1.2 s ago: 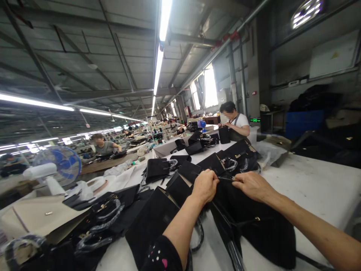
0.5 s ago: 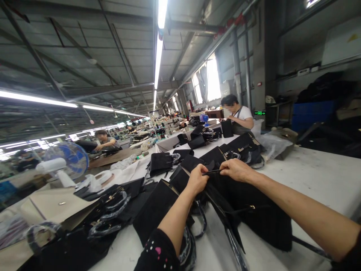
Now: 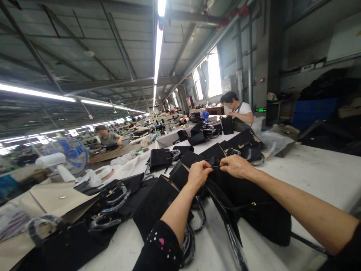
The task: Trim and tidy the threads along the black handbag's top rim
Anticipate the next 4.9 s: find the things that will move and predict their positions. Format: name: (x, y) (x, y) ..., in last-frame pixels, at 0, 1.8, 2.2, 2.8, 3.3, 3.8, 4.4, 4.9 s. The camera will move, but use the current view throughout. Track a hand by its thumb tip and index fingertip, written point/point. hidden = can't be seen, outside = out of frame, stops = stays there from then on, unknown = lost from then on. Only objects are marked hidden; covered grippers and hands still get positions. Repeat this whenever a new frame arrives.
black handbag: (248, 202) hidden (252, 218) (240, 219) (238, 218) (242, 218) (243, 217) (245, 214)
left hand: (212, 169)/(211, 169) (232, 222)/(215, 196) (215, 211)/(216, 205) (211, 203)/(211, 199) (213, 206)/(212, 198) (217, 206)/(218, 197) (217, 201)/(220, 198) (222, 198)/(220, 200)

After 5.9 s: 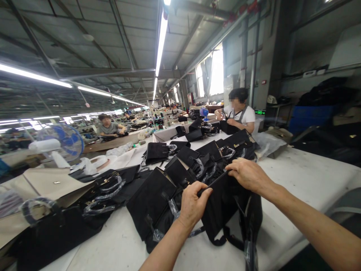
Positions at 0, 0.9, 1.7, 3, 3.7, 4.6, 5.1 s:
black handbag: (231, 205) (233, 204) (234, 203) (235, 201) (238, 195) (235, 191) (231, 190)
left hand: (210, 189)/(209, 192) (228, 176)/(230, 177) (230, 176)/(229, 178) (236, 172)/(237, 173) (214, 170)/(214, 167) (228, 167)/(228, 169) (225, 164)/(222, 166)
right hand: (231, 171)/(227, 172) (246, 168)/(243, 167) (245, 168)/(244, 171) (250, 168)/(248, 168) (257, 196)/(257, 183) (255, 179)/(252, 176) (248, 173)/(248, 176)

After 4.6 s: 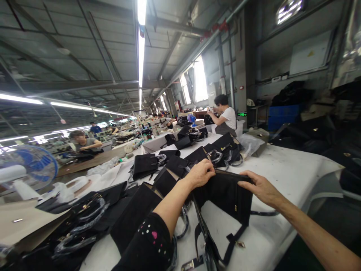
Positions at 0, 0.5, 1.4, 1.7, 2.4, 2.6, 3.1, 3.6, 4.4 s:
black handbag: (223, 197) (219, 196) (217, 196) (216, 195) (216, 193) (216, 195) (224, 201) (222, 199) (221, 199)
left hand: (214, 174)/(214, 175) (211, 171)/(209, 173) (206, 172)/(204, 172) (200, 171)/(200, 172) (200, 168)/(200, 169) (202, 172)/(200, 167) (204, 178)/(202, 174) (202, 176)/(200, 173) (200, 174)/(200, 174)
right hand: (239, 182)/(237, 179) (233, 177)/(233, 179) (217, 170)/(219, 173) (218, 169)/(218, 172) (216, 170)/(218, 173) (209, 171)/(211, 172) (218, 168)/(219, 171) (211, 168)/(209, 168) (206, 169)/(204, 167)

